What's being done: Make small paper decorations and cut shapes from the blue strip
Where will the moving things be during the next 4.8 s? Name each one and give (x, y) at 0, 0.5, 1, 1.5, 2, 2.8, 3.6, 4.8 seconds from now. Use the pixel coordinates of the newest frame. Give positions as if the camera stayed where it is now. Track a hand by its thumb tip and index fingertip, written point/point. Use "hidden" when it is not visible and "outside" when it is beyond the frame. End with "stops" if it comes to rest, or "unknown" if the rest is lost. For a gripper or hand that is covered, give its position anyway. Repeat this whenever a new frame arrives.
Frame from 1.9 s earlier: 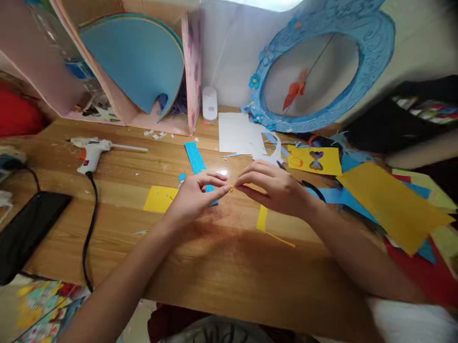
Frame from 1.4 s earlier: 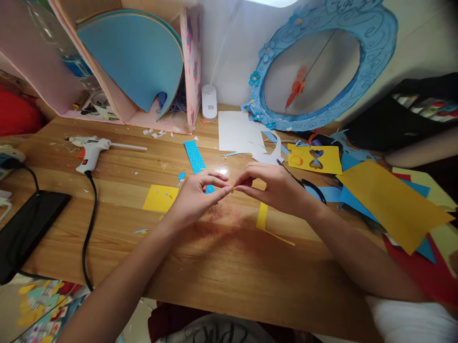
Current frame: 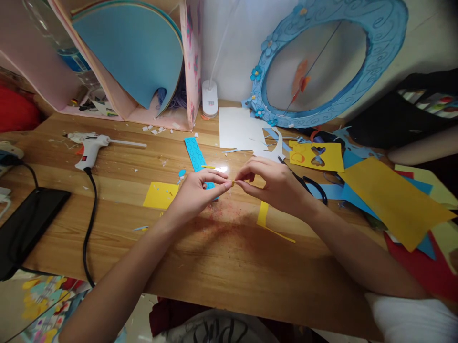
tiny rolled yellow paper piece: (234, 182) (232, 185) (234, 190) (234, 193) (235, 195) (238, 181) stops
left hand: (233, 185)/(231, 187) (234, 184)/(233, 188) (236, 187)/(238, 193) (236, 193)/(238, 198) (235, 194)/(234, 198) (233, 180)/(234, 181) (239, 187)/(238, 186) (241, 188)/(239, 180)
right hand: (240, 180)/(240, 184) (239, 182)/(237, 188) (241, 189)/(237, 196) (241, 194)/(239, 202) (244, 197)/(241, 204) (242, 180)/(243, 183) stops

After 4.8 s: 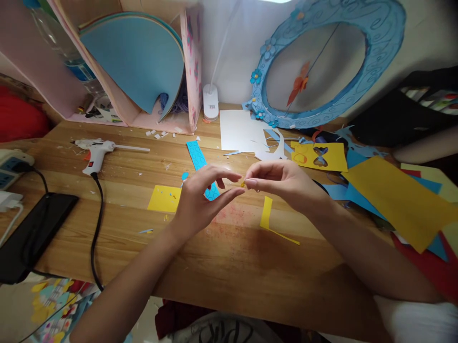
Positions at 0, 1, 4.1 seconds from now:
blue paper lute with flowers and orange bow: (343, 13) (343, 13) (285, 157)
left hand: (244, 190)/(242, 182) (236, 186)/(239, 182) (229, 181)/(228, 179)
right hand: (245, 183)/(245, 186) (248, 173)/(239, 178) (363, 212)/(342, 219)

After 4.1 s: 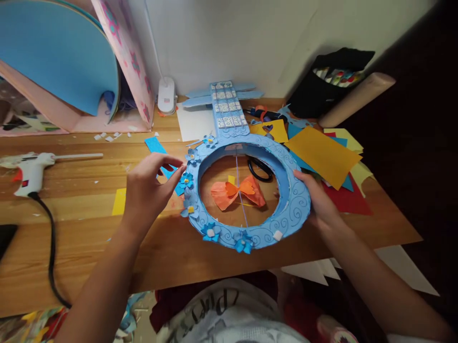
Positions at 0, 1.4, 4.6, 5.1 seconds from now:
blue paper lute with flowers and orange bow: (235, 139) (225, 146) (229, 145) (229, 145)
white hot glue gun: (33, 169) (33, 169) hidden (297, 228)
left hand: (185, 168)/(183, 167) (181, 170)/(182, 170) (182, 262)/(195, 264) (185, 232)/(188, 226)
right hand: (293, 170)/(283, 180) (242, 247)/(233, 236) unknown

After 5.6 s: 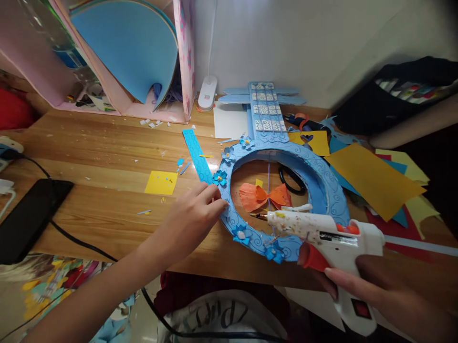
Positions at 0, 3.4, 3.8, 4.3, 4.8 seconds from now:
white hot glue gun: hidden (216, 181) (110, 158) (97, 151) (101, 150)
left hand: (219, 209)/(224, 210) (237, 250)/(221, 231) (118, 184)/(117, 191) (104, 162)/(89, 167) (135, 203)/(134, 191)

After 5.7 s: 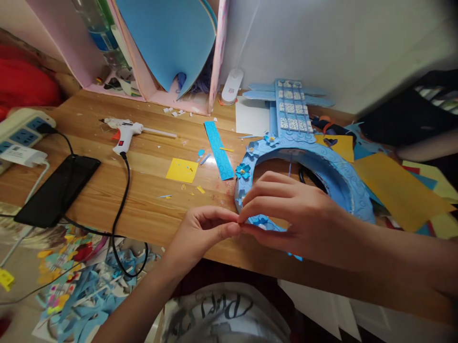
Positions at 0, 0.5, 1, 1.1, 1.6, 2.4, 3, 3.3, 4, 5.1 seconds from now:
tiny rolled yellow paper piece: (239, 223) (257, 235) (263, 242) (262, 243) (261, 245) (266, 248) (264, 246) (264, 246) (273, 235) (265, 230)
left hand: (244, 227)/(242, 225) (254, 240)/(251, 228) (265, 244)/(266, 241) (265, 246)/(263, 242) (265, 246)/(261, 243) (269, 248)/(266, 244) (269, 247)/(266, 244) (270, 248)/(267, 245) (246, 217)/(245, 215) (241, 214)/(239, 215)
right hand: (246, 220)/(244, 229) (268, 230)/(264, 240) (272, 243)/(269, 247) (271, 245)/(267, 247) (279, 245)/(276, 253) (284, 247)/(278, 252) (286, 248)/(278, 248) (284, 247)/(276, 249) (288, 233)/(283, 240) (273, 228)/(271, 237)

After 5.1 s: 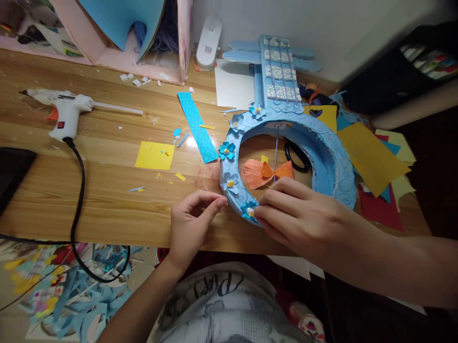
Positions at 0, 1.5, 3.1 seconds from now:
blue paper lute with flowers and orange bow: (283, 112) (283, 112) (291, 107)
tiny rolled yellow paper piece: (252, 212) (251, 212) (240, 215)
left hand: (225, 201)/(223, 202) (234, 206)/(234, 207) unknown
right hand: (261, 215)/(259, 222) (259, 215)/(255, 221) (341, 146)/(328, 144)

